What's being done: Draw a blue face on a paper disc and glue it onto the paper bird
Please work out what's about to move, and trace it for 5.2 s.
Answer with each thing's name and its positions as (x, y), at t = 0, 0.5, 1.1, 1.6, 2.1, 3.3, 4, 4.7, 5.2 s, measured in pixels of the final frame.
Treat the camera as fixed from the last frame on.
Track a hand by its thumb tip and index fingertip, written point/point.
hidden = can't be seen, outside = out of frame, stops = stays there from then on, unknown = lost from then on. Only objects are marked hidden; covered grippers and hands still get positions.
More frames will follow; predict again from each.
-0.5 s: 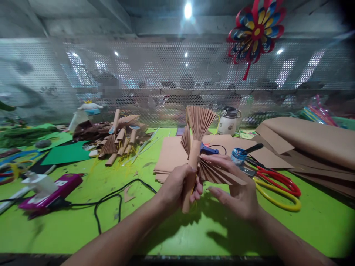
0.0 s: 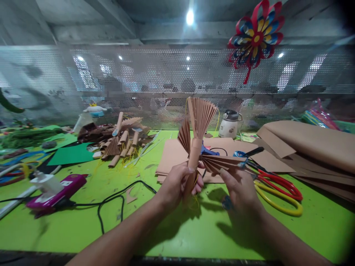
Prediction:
brown pleated paper bird: (195, 154) (189, 149) (200, 153) (196, 156) (195, 156) (202, 155) (204, 153) (202, 155) (201, 158)
left hand: (194, 170)/(201, 168) (194, 166)/(198, 164) (176, 151)/(179, 141) (183, 156)/(191, 150) (186, 154)/(187, 156) (190, 162)/(194, 159) (193, 166)/(199, 157) (196, 169)/(200, 165) (194, 169)/(198, 167)
right hand: (218, 171)/(209, 165) (190, 189)/(187, 183) (197, 180)/(199, 188) (195, 186)/(197, 192) (195, 188)/(199, 196) (197, 185)/(202, 193) (198, 182)/(201, 190) (196, 185)/(198, 186) (193, 191)/(197, 186)

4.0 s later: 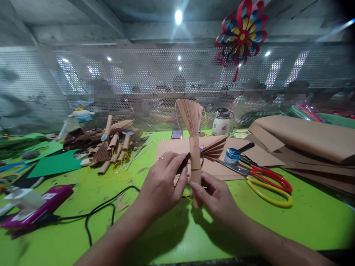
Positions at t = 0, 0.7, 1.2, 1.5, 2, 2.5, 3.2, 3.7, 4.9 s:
brown pleated paper bird: (195, 154) (193, 156) (192, 159) (192, 159) (193, 161) (192, 162) (199, 152) (203, 144) (197, 147)
left hand: (185, 168)/(190, 158) (188, 171)/(191, 166) (186, 171)/(190, 168) (188, 175)/(191, 175) (187, 177)/(189, 177) (187, 178)/(188, 180) (149, 146)/(150, 148) (209, 165)/(205, 165) (202, 160)/(199, 168)
right hand: (190, 184)/(194, 191) (189, 187)/(190, 187) (185, 194)/(190, 188) (187, 196)/(191, 190) (189, 197)/(189, 191) (189, 199)/(187, 191) (188, 177)/(192, 175) (191, 170)/(195, 168) (211, 155)/(206, 154)

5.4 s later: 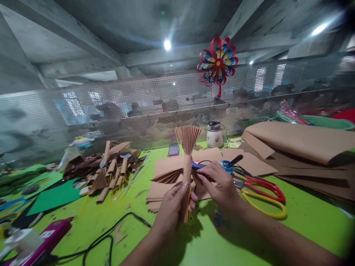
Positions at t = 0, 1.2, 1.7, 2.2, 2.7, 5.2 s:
brown pleated paper bird: (187, 170) (184, 170) (182, 170) (182, 170) (183, 171) (196, 181)
left hand: (191, 183)/(193, 193) (186, 179)/(188, 186) (184, 179)/(186, 186) (183, 179)/(187, 184) (183, 180)/(188, 183) (202, 205)/(197, 211)
right hand: (201, 174)/(195, 176) (209, 168)/(205, 160) (208, 170)/(203, 163) (216, 162)/(214, 155) (219, 160)/(218, 169) (206, 193)/(192, 197)

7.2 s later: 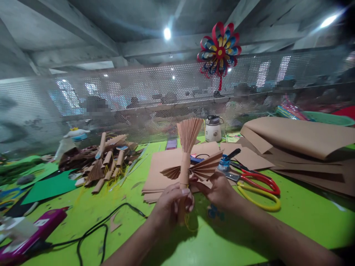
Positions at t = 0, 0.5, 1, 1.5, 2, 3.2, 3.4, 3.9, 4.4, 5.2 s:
brown pleated paper bird: (185, 168) (187, 170) (176, 165) (174, 163) (174, 164) (183, 170) (184, 170) (186, 173) (185, 173) (180, 170)
left hand: (190, 191)/(188, 199) (191, 191)/(189, 198) (182, 182)/(189, 178) (178, 176)/(179, 186) (176, 172)/(180, 176) (186, 176)/(190, 188) (187, 178)/(190, 191) (189, 181)/(192, 194) (189, 180)/(191, 194) (183, 177)/(189, 200)
right hand: (192, 182)/(185, 183) (196, 183)/(188, 185) (196, 182)/(198, 187) outside/(203, 242) (192, 241)/(200, 243) (195, 179)/(188, 180) (195, 181)/(190, 185) (195, 186)/(190, 194) (194, 187)/(190, 192) (206, 165)/(202, 168)

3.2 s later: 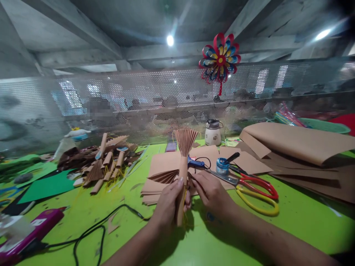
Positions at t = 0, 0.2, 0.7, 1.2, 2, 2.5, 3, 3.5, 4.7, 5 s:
brown pleated paper bird: (183, 171) (184, 172) (185, 174) (185, 175) (180, 171) (172, 169) (170, 170) (173, 169) stops
left hand: (186, 178)/(189, 190) (187, 179)/(189, 193) (189, 182)/(191, 196) (188, 182)/(191, 196) (183, 179)/(188, 202) (173, 176)/(180, 182) (171, 173)/(179, 181) (176, 176)/(180, 179) (177, 173)/(182, 180) (179, 173)/(183, 180)
right hand: (195, 182)/(188, 182) (195, 183)/(190, 187) (194, 188)/(189, 196) (193, 189)/(189, 195) (206, 168)/(202, 170) (212, 157)/(209, 166) (210, 155)/(207, 165) (205, 163)/(206, 170) (208, 169)/(209, 174) (219, 210)/(218, 208)

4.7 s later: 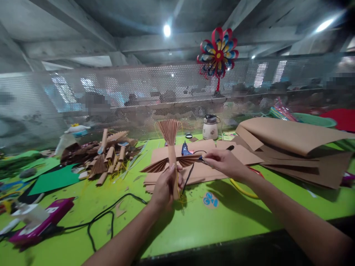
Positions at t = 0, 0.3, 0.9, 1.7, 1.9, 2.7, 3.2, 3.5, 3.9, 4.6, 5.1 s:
paper disc with blue face: (210, 200) (210, 200) (210, 199) (202, 175) (194, 175) (189, 173) (188, 171) (184, 168) stops
left hand: (176, 163)/(180, 169) (178, 163)/(182, 169) (180, 164)/(184, 169) (181, 166)/(183, 168) (186, 173)/(183, 168) (185, 173)/(180, 167) (185, 172)/(177, 165) (182, 170)/(175, 163) stops
right hand: (204, 159)/(205, 164) (213, 194)/(213, 192) (218, 207)/(212, 197) (197, 183)/(199, 175) (188, 183)/(191, 176) (192, 175)/(194, 172) (199, 169)/(200, 170) (227, 148)/(233, 160) (218, 147)/(219, 147) (220, 143)/(227, 153) (221, 144)/(226, 152)

